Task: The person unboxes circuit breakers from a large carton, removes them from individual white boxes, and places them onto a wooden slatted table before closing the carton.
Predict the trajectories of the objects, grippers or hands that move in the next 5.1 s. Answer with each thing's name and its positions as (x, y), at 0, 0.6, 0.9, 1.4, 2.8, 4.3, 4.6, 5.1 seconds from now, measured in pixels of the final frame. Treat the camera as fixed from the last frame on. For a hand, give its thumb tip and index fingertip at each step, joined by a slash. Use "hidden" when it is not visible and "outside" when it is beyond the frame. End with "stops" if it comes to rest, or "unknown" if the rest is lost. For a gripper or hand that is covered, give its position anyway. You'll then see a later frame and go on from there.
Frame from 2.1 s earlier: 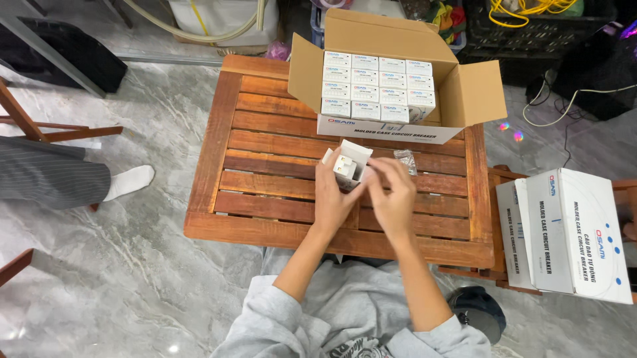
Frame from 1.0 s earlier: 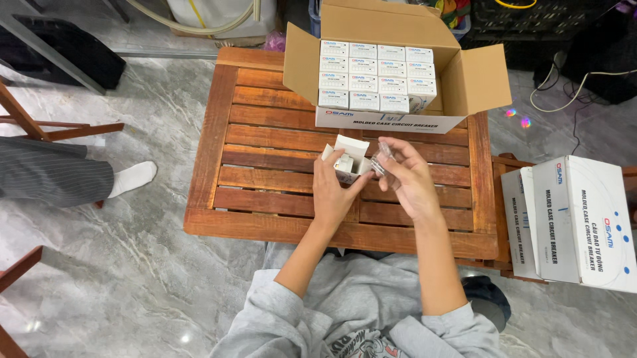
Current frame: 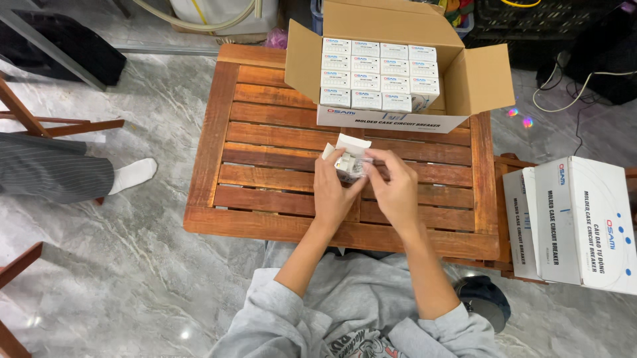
small white circuit breaker box: (348, 161) (348, 164) (346, 163) (350, 164) (346, 167) (440, 101) stops
white OSAMI carton: (390, 87) (390, 87) (390, 87) (390, 87) (390, 87) (414, 83) (405, 82) (403, 87)
left hand: (368, 176)/(343, 151) (364, 174)/(343, 152) (363, 173)/(340, 152) (367, 178)/(345, 164) (345, 180)/(338, 153) (337, 87)/(343, 78) (340, 79)/(328, 52) (344, 64)/(322, 20)
right hand: (366, 165)/(365, 152) (360, 162)/(353, 158) (355, 163)/(350, 152) (372, 175)/(379, 155) (348, 182)/(353, 159) (522, 102)/(534, 84) (490, 90)/(498, 71) (458, 88)/(486, 39)

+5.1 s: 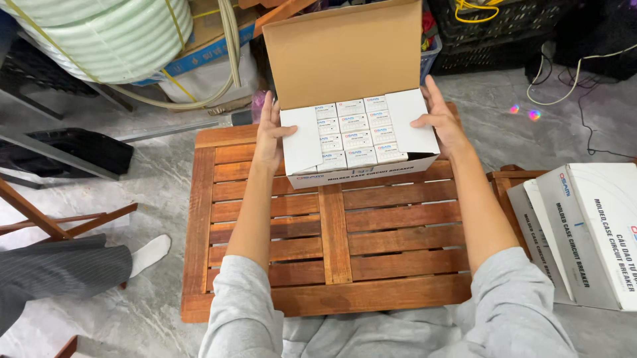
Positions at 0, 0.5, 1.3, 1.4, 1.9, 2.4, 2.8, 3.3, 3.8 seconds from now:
white OSAMI carton: (357, 137) (357, 140) (353, 149) (353, 151) (353, 152) (351, 154) (349, 158) (336, 182) (344, 176)
left hand: (297, 129)/(271, 94) (281, 146)/(286, 130) (302, 173)/(307, 167) (307, 177)/(307, 168) (314, 175)/(307, 173) (292, 147)/(274, 127) (293, 146)/(274, 120) (275, 163)/(259, 135) (278, 160)/(262, 130)
right hand: (410, 127)/(425, 77) (434, 135)/(432, 107) (416, 159)/(415, 148) (414, 162)/(414, 149) (397, 161)/(405, 153) (413, 139)/(426, 113) (406, 142)/(413, 121) (393, 160)/(400, 132) (397, 155)/(401, 135)

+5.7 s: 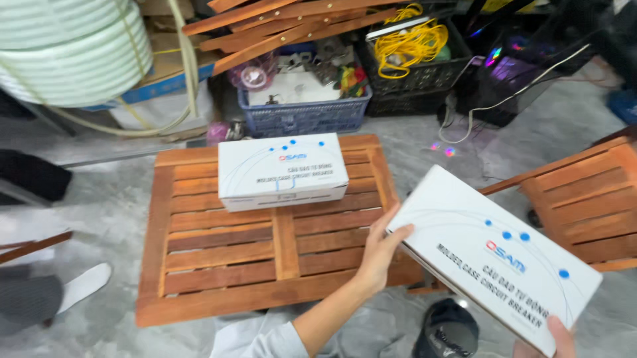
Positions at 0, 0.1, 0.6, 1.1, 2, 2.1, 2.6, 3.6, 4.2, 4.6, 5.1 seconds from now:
white OSAMI carton: (495, 259) (446, 244) (323, 225) (321, 223) (331, 234) stops
white OSAMI carton: (471, 246) (471, 246) (471, 246) (471, 246) (471, 246) (471, 246) (511, 250) (519, 284) (556, 287) (436, 223) (329, 180)
left hand: (409, 228)/(398, 206) (363, 231)/(352, 210) (264, 244)/(252, 233) (265, 240)/(251, 227) (353, 203)/(349, 184) (351, 201)/(349, 181) (489, 199)/(483, 169) (496, 229)/(485, 222) (473, 228)/(459, 209) (352, 248)/(320, 182) (277, 214)/(243, 183)
right hand: (555, 308)/(566, 284) (515, 293)/(524, 260) (378, 227)/(382, 206) (370, 230)/(387, 207) (372, 189)/(368, 178) (372, 194)/(370, 179) (526, 286)/(539, 292) unknown

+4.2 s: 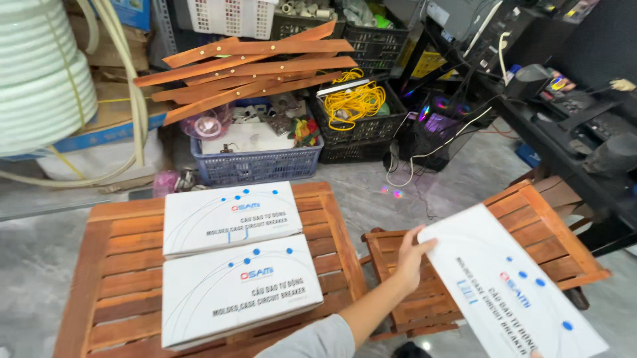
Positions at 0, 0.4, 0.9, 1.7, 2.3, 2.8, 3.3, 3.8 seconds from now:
white OSAMI carton: (513, 288) (392, 252) (285, 216) (292, 206) (292, 203) (292, 202) (294, 203) (298, 203)
left hand: (434, 242)/(421, 226) (319, 271)/(285, 211) (245, 246)/(210, 219) (250, 246)/(238, 213) (248, 252)/(251, 236) (255, 251)/(256, 235) (277, 253)/(287, 244) (309, 250)/(312, 250)
right hand: outside/(558, 319) (470, 274)/(462, 231) (351, 205)/(348, 202) (353, 229)/(352, 210) (347, 234)/(343, 218) (362, 227)/(354, 220) (361, 230)/(355, 223) (367, 231)/(364, 224)

